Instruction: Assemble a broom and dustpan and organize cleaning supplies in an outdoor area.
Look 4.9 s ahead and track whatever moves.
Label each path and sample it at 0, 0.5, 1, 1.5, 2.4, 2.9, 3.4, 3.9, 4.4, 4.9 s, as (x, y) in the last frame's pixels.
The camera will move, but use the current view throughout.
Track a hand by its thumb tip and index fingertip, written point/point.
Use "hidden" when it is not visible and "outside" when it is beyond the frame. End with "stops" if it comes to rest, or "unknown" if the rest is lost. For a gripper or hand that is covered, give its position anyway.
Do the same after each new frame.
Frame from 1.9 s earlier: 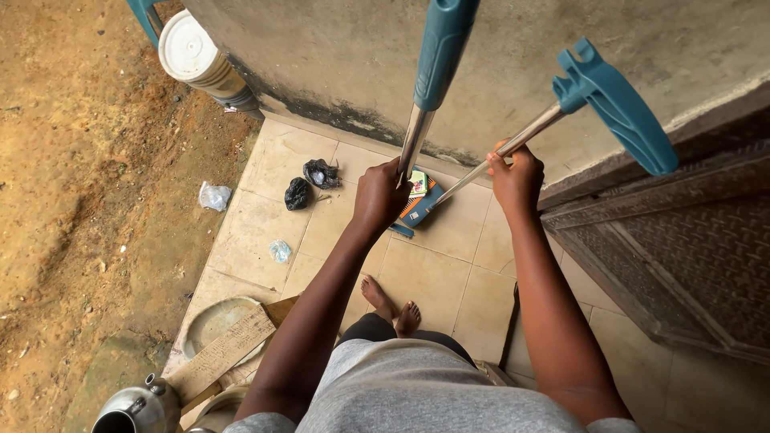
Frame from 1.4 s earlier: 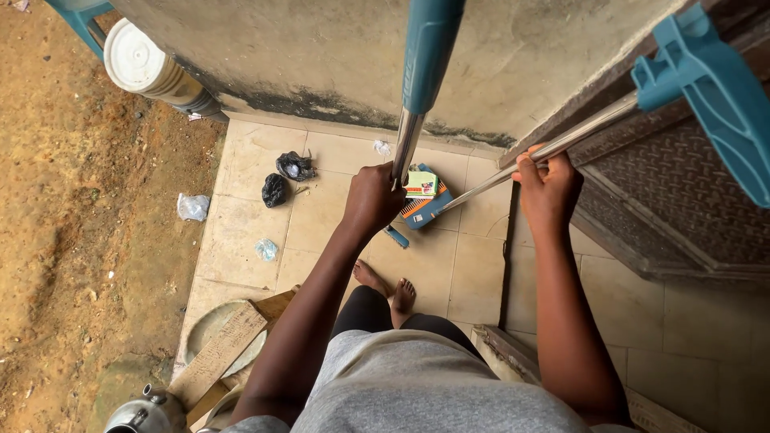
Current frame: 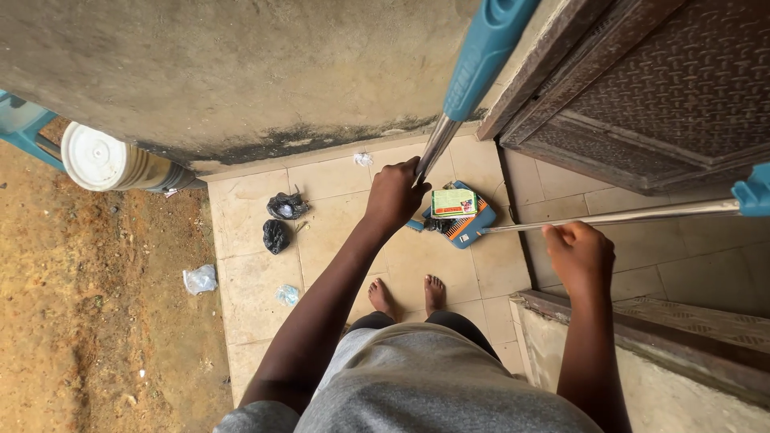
teal broom with metal pole: (442, 137) (405, 162) (333, 173) (285, 156) (336, 80) (283, 78) (245, 96) (203, 115) (180, 191) (162, 175)
left hand: (427, 187)/(419, 175) (413, 198)/(400, 185) (360, 204)/(357, 195) (309, 174)/(304, 161) (371, 115)/(365, 108) (311, 112)/(308, 107) (274, 128)/(267, 126) (261, 161)/(252, 162) (225, 234)/(217, 224) (209, 199)/(206, 193)
right hand: (546, 227)/(559, 230) (384, 121)/(411, 78) (276, 135)/(280, 115) (250, 134)/(243, 111) (270, 19)/(274, 6) (228, 30)/(225, 10) (193, 47)/(190, 32) (102, 51)/(104, 20) (104, 155)/(104, 125) (67, 148)/(64, 118)

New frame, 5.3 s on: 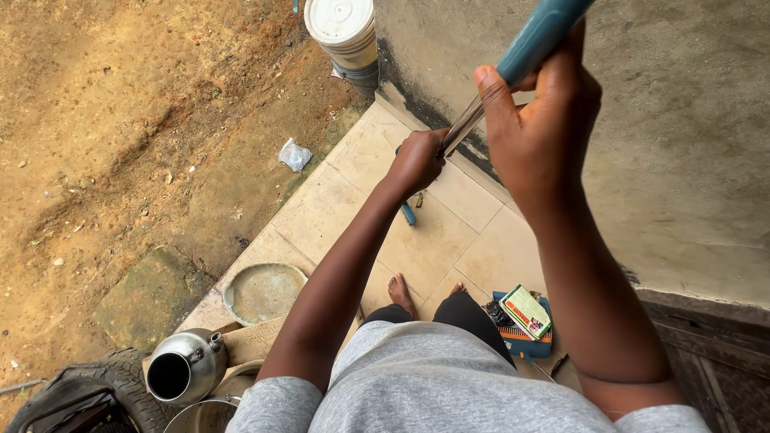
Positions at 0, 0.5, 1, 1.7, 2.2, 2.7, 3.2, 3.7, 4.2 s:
teal broom with metal pole: (463, 126) (436, 133) (470, 115) (428, 103) (401, 69) (404, 7) (423, 36) (484, 84) (544, 138)
pale blue plastic scrap: (425, 173) (425, 173) (425, 173) (425, 173) (425, 173) (425, 173) (425, 173) (425, 173) (471, 178)
left hand: (436, 159)/(449, 143) (402, 175)/(410, 166) (459, 145)/(464, 128) (395, 146)/(401, 140) (392, 110)/(397, 106) (390, 70)/(400, 64) (398, 68)/(413, 64) (452, 111)/(467, 111) (501, 158)/(517, 164)
right hand: (485, 63)/(519, 44) (460, 74)/(491, 31) (482, 61)/(506, 42) (464, 46)/(483, 8) (406, 10)/outside outside outside (509, 37)/(539, 38) (590, 102)/(637, 102)

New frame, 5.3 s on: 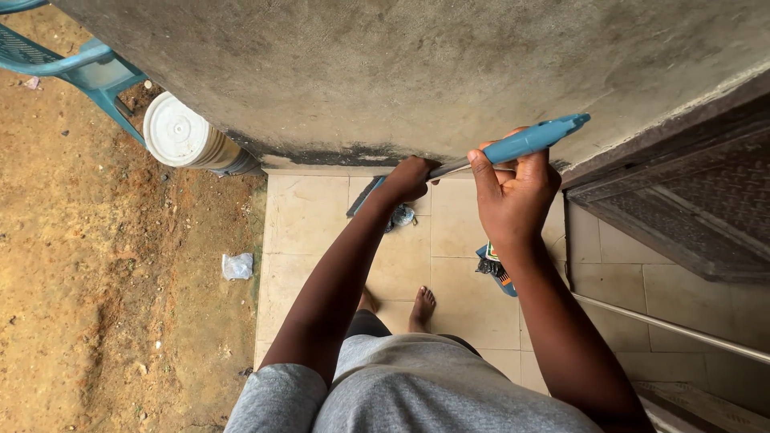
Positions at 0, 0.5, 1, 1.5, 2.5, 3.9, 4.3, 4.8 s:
teal broom with metal pole: (452, 167) (489, 195) (423, 194) (473, 200) (463, 191) (628, 275) outside outside
teal long-handled dustpan: (503, 278) (503, 278) (503, 278) (503, 278) (503, 278) (503, 278) (503, 278) (538, 266)
balled black plastic bag: (390, 223) (414, 256) (430, 242) stops
pale blue plastic scrap: (404, 216) (427, 239) (425, 225) stops
crinkled black plastic wrapper: (490, 267) (490, 267) (490, 267) (490, 267) (490, 267) (490, 267) (505, 275) (534, 290)
left hand: (420, 180)/(435, 179) (452, 208)/(461, 208) (388, 206)/(396, 204) (450, 214)/(454, 203) (457, 218)/(445, 208) (567, 298)/(567, 278) (590, 327)/(629, 325) (688, 361)/(710, 321)
right hand: (471, 151)/(500, 138) (526, 177)/(564, 168) (454, 186)/(472, 167) (510, 188)/(534, 168) (484, 173)/(492, 140) (623, 290)/(635, 273) (729, 367)/(735, 357) outside

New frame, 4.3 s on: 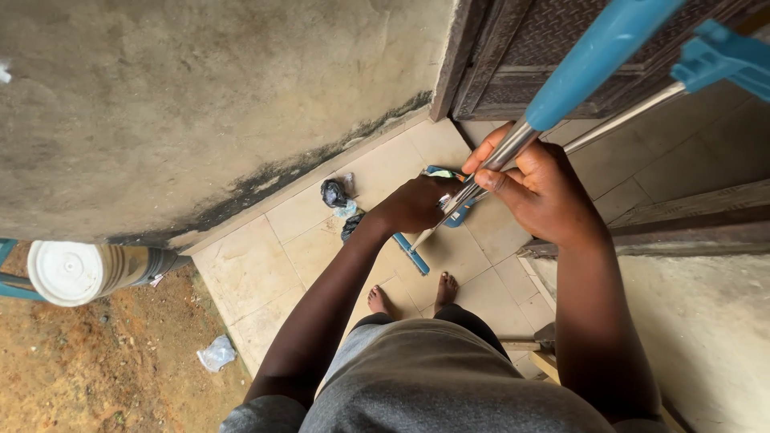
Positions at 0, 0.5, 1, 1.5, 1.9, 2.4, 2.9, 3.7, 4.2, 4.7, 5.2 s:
teal broom with metal pole: (499, 156) (664, 153) (742, 165) (739, 126) (657, 126) (520, 149) (409, 184) (376, 184) (399, 168) (387, 162) (377, 125)
teal long-handled dustpan: (457, 212) (450, 189) (462, 196) (474, 209) (444, 231) (389, 280) (346, 321) (322, 323) (338, 305) (343, 295) (348, 286)
green and white printed packet: (443, 176) (443, 176) (458, 184) (473, 193) (434, 210) (390, 255) (338, 296) (308, 314) (308, 314) (327, 283) (343, 253)
crinkled black plastic wrapper: (419, 212) (434, 211) (447, 210) (426, 220) (407, 230) (359, 263) (327, 296) (307, 304) (318, 288) (322, 275) (325, 268)
left hand: (440, 210)/(468, 190) (544, 190)/(542, 149) (550, 158)/(540, 147) (506, 150)/(508, 143) (461, 167)/(461, 164) (375, 252)/(369, 249) (279, 321)/(279, 325) (253, 353)/(254, 350) (268, 324)/(271, 323) (283, 309)/(278, 298) (288, 303)/(288, 299)
right hand: (477, 173)/(475, 163) (631, 174)/(630, 162) (707, 185)/(702, 172) (704, 148)/(702, 137) (632, 145)/(630, 136) (501, 163)/(505, 154) (393, 192)/(396, 180) (358, 176)/(369, 168) (402, 119)/(416, 75) (391, 114)/(401, 104) (365, 100)/(379, 93)

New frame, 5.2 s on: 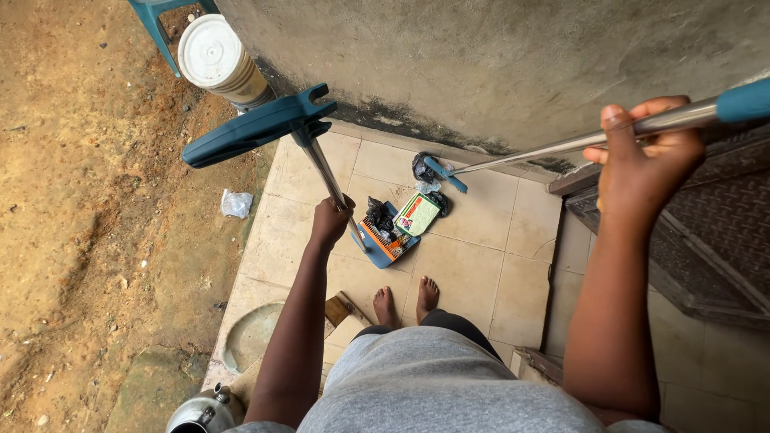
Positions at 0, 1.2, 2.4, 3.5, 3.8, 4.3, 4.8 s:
teal broom with metal pole: (596, 140) (549, 125) (535, 140) (472, 121) (465, 124) (494, 124) (526, 129)
teal long-handled dustpan: (384, 242) (387, 238) (376, 242) (358, 230) stops
green and white printed packet: (416, 215) (416, 215) (388, 227) (377, 218) stops
balled black plastic bag: (440, 204) (440, 204) (400, 219) (388, 214) stops
crumpled black bag with white patch: (423, 166) (423, 166) (376, 192) (378, 183) (367, 189) (365, 191) (360, 180)
small white crumpled paper: (445, 173) (445, 173) (395, 197) (391, 192) (391, 195) (390, 201) (390, 206)
crinkled black plastic wrapper: (379, 214) (383, 211) (367, 209) (361, 199) (358, 203) stops
left hand: (349, 210)/(351, 208) (353, 218)/(354, 215) (349, 218)/(354, 212) (312, 202)/(318, 198) (315, 203)/(320, 200) (321, 202)/(325, 197) (291, 208)/(296, 202)
right hand: (609, 112)/(629, 116) (508, 131)/(520, 134) (494, 150)/(493, 157) (441, 135)/(446, 139) (433, 144)/(435, 148) (455, 146)/(455, 148) (488, 133)/(493, 140)

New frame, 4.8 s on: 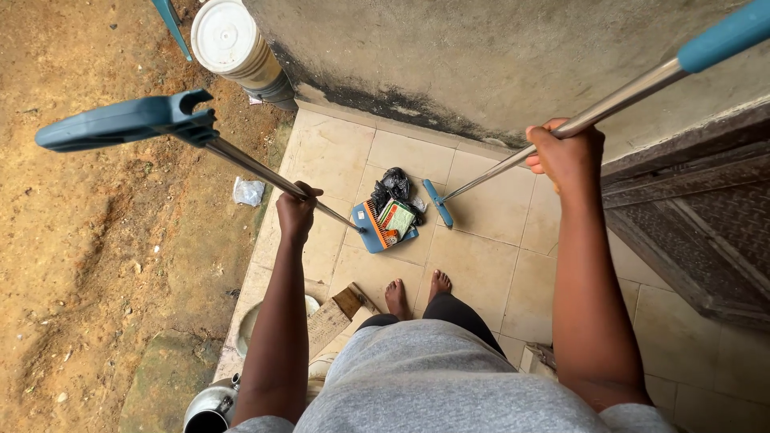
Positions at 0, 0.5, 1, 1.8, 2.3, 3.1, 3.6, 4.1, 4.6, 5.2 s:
teal broom with metal pole: (571, 127) (529, 132) (564, 124) (455, 109) (453, 131) (514, 120) (452, 127) (456, 138) (472, 147) (491, 162)
teal long-handled dustpan: (377, 229) (372, 230) (368, 231) (367, 231) (367, 233) (368, 234) (367, 238) (366, 242) (365, 244) (371, 234)
green and white printed packet: (396, 218) (388, 220) (386, 218) (386, 221) (386, 221) (386, 221) (386, 221) (382, 232) (381, 238) (388, 239)
crumpled black bag with white patch: (396, 183) (396, 183) (396, 183) (396, 183) (377, 191) (390, 193) (387, 193) (374, 204) (370, 212) (380, 213)
crinkled black plastic wrapper: (379, 198) (373, 200) (368, 198) (367, 198) (365, 199) (369, 201) (369, 205) (362, 210) (361, 213) (372, 205)
left hand: (312, 202)/(318, 196) (305, 205)/(308, 201) (294, 205)/(294, 202) (313, 205)/(316, 202) (324, 209)/(328, 205) (318, 210)/(324, 206) (329, 217)/(332, 210) (331, 218)/(334, 213) (315, 223)/(318, 217) (303, 232)/(302, 232)
right hand: (529, 131)/(533, 138) (482, 143)/(484, 155) (518, 130)/(518, 137) (431, 116)/(440, 123) (423, 160)/(426, 162) (475, 135)/(482, 140) (426, 151)/(435, 155) (416, 175)/(424, 178) (418, 189)/(425, 191) (431, 205)/(437, 205)

